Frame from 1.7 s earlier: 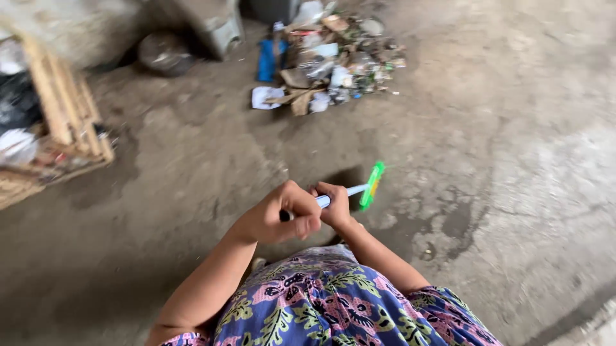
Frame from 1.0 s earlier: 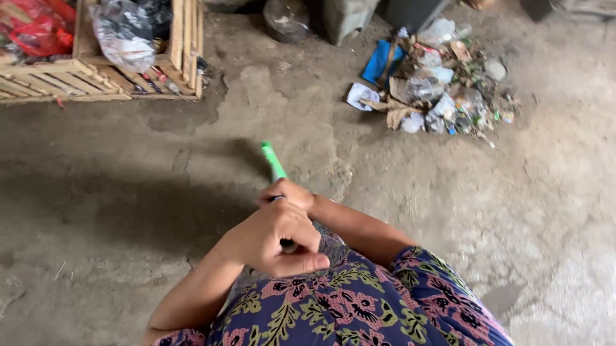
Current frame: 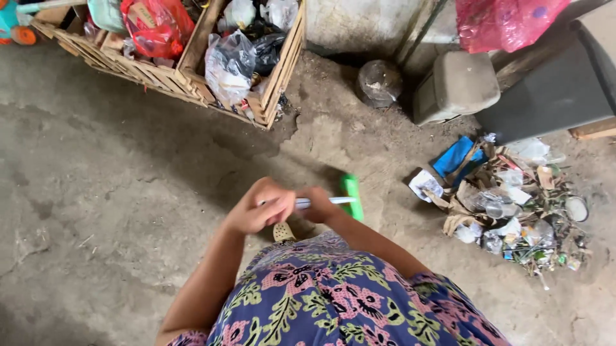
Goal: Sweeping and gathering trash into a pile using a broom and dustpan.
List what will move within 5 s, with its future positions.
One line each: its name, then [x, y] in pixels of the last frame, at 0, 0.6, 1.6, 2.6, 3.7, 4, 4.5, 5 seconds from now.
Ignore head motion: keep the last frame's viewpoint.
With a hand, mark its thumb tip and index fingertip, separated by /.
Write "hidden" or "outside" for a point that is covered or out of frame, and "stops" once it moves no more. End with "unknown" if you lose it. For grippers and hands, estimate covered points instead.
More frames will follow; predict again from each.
green broom with light blue handle: [335, 201] [250, 155] [383, 197] [446, 112] outside outside outside outside
left hand: [288, 199]/[277, 220] [269, 235]/[243, 225] [363, 227]/[344, 227] [405, 85]/[389, 90] outside outside outside outside
right hand: [294, 210]/[291, 205] [245, 186]/[246, 182] [333, 208]/[332, 201] [383, 126]/[392, 130] outside outside outside outside

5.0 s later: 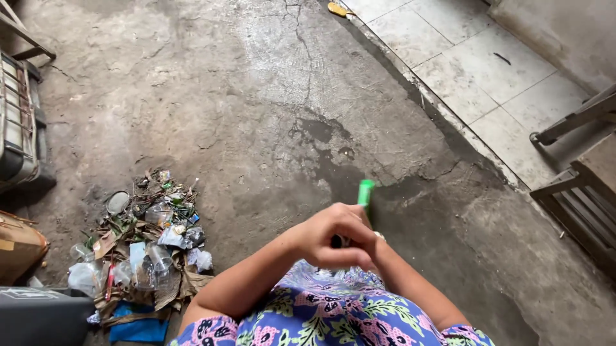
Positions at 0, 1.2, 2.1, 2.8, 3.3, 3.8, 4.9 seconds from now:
green broom with light blue handle: [364, 200] [356, 44] [352, 14] [406, 164] [574, 315] outside outside
left hand: [369, 265]/[359, 258] [429, 41]/[409, 52] outside [485, 73]/[478, 100] [607, 182]/[612, 203] outside unknown
right hand: [336, 220]/[330, 216] [354, 80]/[347, 84] [354, 40]/[351, 54] [399, 195]/[397, 183] [521, 295]/[510, 291] outside outside

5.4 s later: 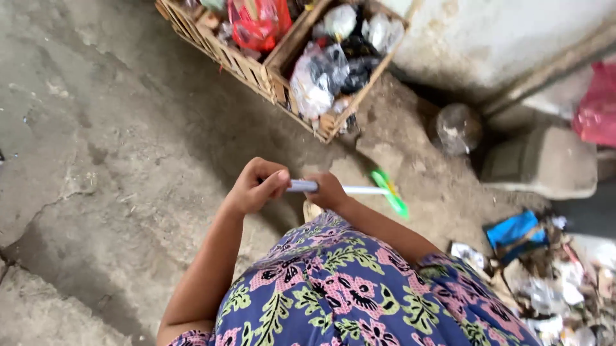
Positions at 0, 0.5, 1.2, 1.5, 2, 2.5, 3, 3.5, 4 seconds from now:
green broom with light blue handle: [350, 190] [328, 126] [218, 81] [256, 103] [115, 85] [110, 108] outside outside outside
left hand: [284, 172]/[272, 193] [282, 70]/[277, 98] [156, 20]/[160, 24] [201, 80]/[200, 81] outside [1, 65]/[16, 54] outside outside outside
right hand: [304, 189]/[305, 189] [299, 137]/[297, 134] [211, 90]/[215, 81] [244, 116]/[252, 113] [144, 105]/[151, 106] [142, 110]/[144, 122] outside [112, 13]/[114, 16] outside

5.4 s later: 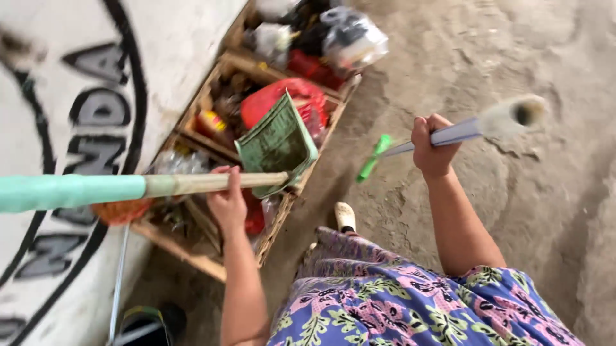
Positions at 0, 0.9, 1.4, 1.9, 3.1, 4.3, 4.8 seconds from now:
green broom with light blue handle: [414, 145] [585, 84] [598, 55] outside outside outside outside
mint green long-handled dustpan: [241, 180] [465, 53] [498, 11] outside outside outside outside
left hand: [231, 170]/[226, 167] [495, 47]/[486, 39] outside outside outside outside outside
right hand: [416, 118]/[427, 140] [586, 92]/[568, 84] [613, 42]/[601, 43] outside outside outside outside

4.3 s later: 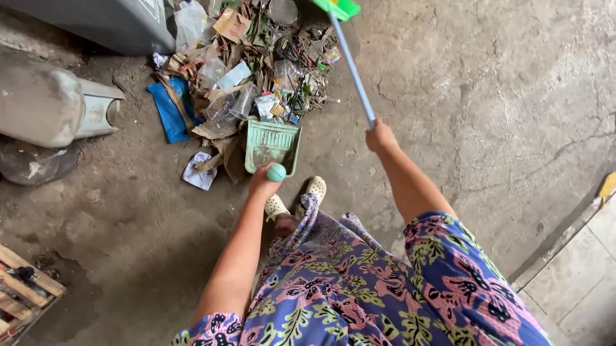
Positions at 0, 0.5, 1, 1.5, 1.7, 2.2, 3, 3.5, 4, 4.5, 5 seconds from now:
green broom with light blue handle: [364, 96] [344, 172] [351, 132] [342, 209] [331, 223] [308, 180] [329, 156] [338, 191] [308, 222] [315, 199] [335, 204]
mint green long-handled dustpan: [272, 156] [269, 149] [264, 158] [254, 168] [252, 172] [253, 182] [249, 190] [247, 190] [242, 198] [237, 201] [234, 210]
pile of mixed paper, plastic and leaf trash: [245, 77] [232, 84] [236, 94] [224, 105] [220, 110] [227, 122] [223, 123] [209, 147] [207, 145] [201, 136] [203, 142]
left hand: [282, 175]/[278, 165] [281, 160]/[273, 154] [280, 176]/[269, 166] [256, 163]/[243, 159] [261, 167]/[247, 160] [261, 192]/[249, 185] [261, 203]/[251, 193] [253, 195]/[240, 184] [251, 204]/[239, 195] [241, 211]/[229, 205] [239, 208]/[225, 202]
right hand: [367, 132]/[375, 127] [371, 226]/[373, 208] [370, 170]/[371, 156] [399, 267]/[390, 241] [396, 266]/[400, 281] [317, 204]/[318, 196] [320, 162]/[323, 170] [334, 203]/[328, 202] [317, 250]/[322, 251] [323, 223]/[328, 224] [344, 234]/[349, 232]

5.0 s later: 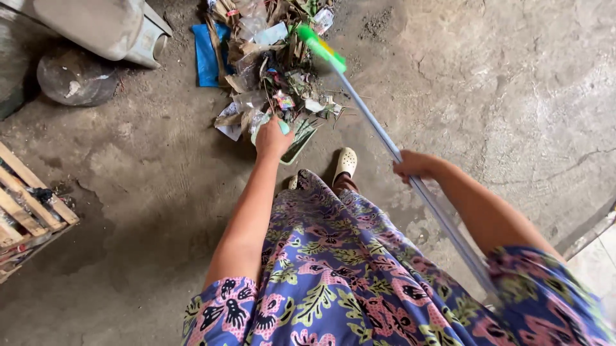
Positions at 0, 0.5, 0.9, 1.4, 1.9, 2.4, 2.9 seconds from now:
green broom with light blue handle: [387, 141] [366, 200] [363, 174] [381, 194] [398, 242] [332, 285] [192, 315]
mint green long-handled dustpan: [287, 133] [278, 141] [278, 143] [273, 161] [286, 225] [217, 298] outside
pile of mixed paper, plastic and leaf trash: [269, 58] [270, 62] [270, 63] [268, 70] [266, 59] stops
left hand: [293, 131]/[279, 124] [280, 134]/[269, 125] [273, 142]/[260, 135] [256, 168]/[246, 162] [239, 240]/[224, 238] [129, 340]/[110, 342] outside
right hand: [392, 172]/[397, 171] [387, 233]/[385, 226] [372, 201]/[376, 204] [408, 247]/[407, 238] [405, 283]/[406, 279] [350, 334]/[351, 325] outside

